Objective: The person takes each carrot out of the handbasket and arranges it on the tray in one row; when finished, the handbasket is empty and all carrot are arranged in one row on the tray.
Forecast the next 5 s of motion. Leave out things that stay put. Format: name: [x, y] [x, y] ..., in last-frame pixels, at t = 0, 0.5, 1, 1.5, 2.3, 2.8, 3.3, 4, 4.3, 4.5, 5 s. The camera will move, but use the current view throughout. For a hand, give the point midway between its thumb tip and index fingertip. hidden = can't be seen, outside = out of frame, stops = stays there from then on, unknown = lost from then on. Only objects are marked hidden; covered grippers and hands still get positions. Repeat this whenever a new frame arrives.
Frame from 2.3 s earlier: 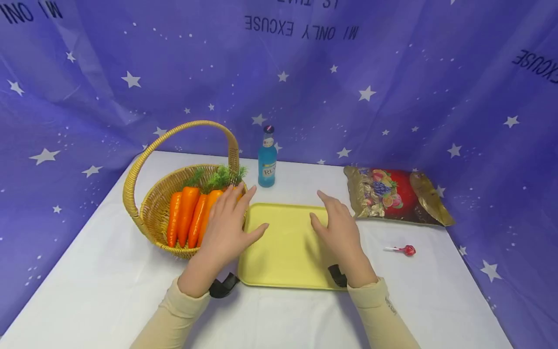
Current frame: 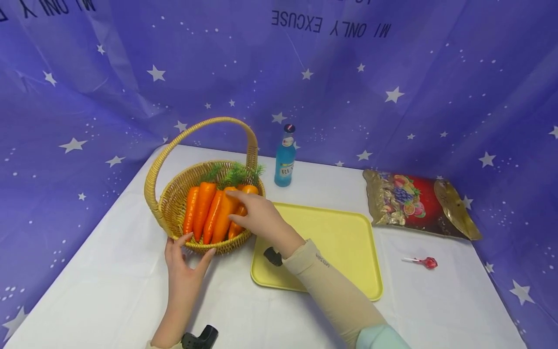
orange carrot with green top: [224, 213] [220, 213] [227, 208] [241, 204] [285, 226] [273, 246] [268, 252] [268, 252] [269, 256] stops
right hand: [224, 204] [210, 204] [217, 200] [234, 195] [282, 213] [267, 230] [260, 232] [262, 231] [265, 219] [264, 210] [246, 197]

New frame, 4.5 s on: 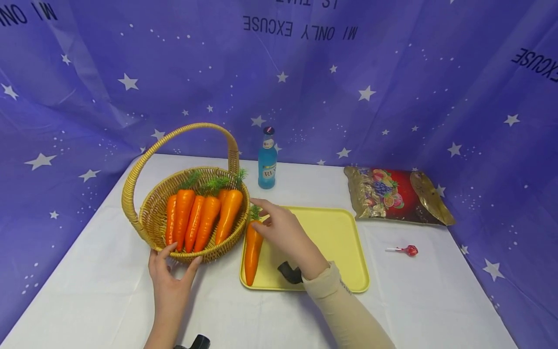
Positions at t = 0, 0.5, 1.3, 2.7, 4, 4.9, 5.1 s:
right hand: [248, 213] [229, 201] [215, 205] [213, 199] [220, 201] [214, 209] [211, 204]

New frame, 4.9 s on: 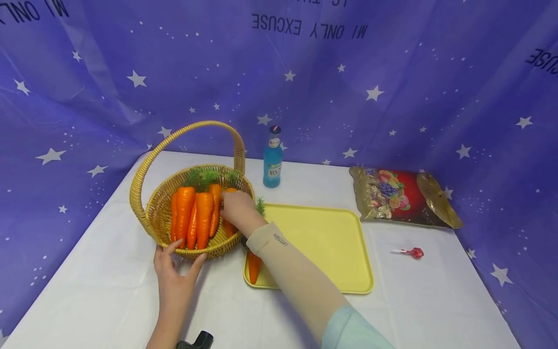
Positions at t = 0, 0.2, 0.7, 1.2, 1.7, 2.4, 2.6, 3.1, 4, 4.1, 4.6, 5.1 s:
orange carrot with green top: [229, 211] [228, 209] [226, 206] [250, 203] [280, 233] [272, 252] [269, 252] [273, 238] stops
right hand: [219, 207] [217, 202] [215, 193] [242, 190] [275, 218] [266, 237] [265, 236] [269, 230] [226, 198] [220, 198] [203, 199] [192, 204]

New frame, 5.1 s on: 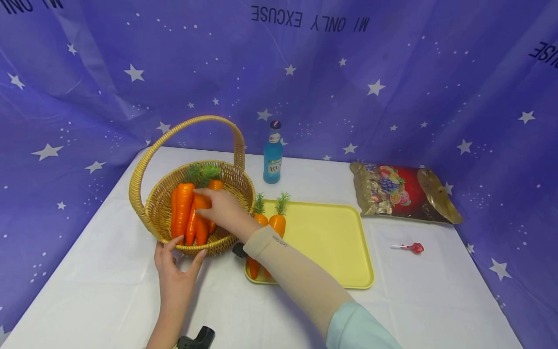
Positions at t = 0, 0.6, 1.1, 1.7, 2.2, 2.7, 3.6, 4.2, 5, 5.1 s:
orange carrot with green top: [202, 217] [200, 217] [202, 213] [213, 206] [262, 203] [299, 235] [293, 248] [293, 243] stops
right hand: [192, 201] [189, 202] [194, 195] [212, 184] [265, 184] [298, 216] [287, 226] [290, 218] [219, 196] [216, 197]

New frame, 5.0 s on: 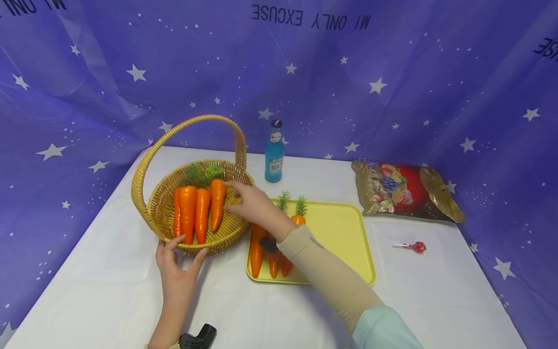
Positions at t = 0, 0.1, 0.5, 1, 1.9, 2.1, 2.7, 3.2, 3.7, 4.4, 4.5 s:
orange carrot with green top: [217, 203] [217, 203] [217, 203] [217, 202] [232, 190] [247, 195] [316, 223] [309, 240] [308, 240] [309, 229] [309, 229]
right hand: [221, 195] [217, 196] [208, 202] [207, 210] [222, 198] [238, 205] [307, 229] [299, 246] [300, 245] [260, 205] [247, 202]

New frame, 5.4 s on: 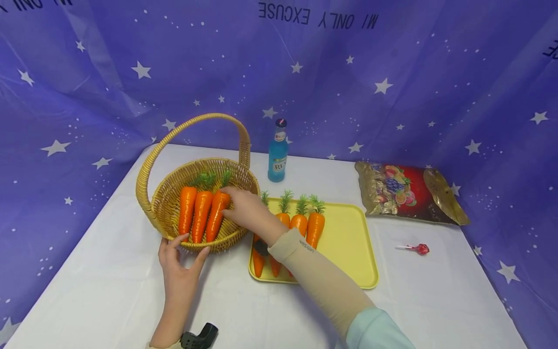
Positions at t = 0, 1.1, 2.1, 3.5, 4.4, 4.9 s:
orange carrot with green top: [216, 214] [214, 216] [219, 206] [333, 239] [329, 249] [324, 264]
right hand: [218, 201] [209, 206] [209, 197] [330, 228] [331, 228] [297, 216]

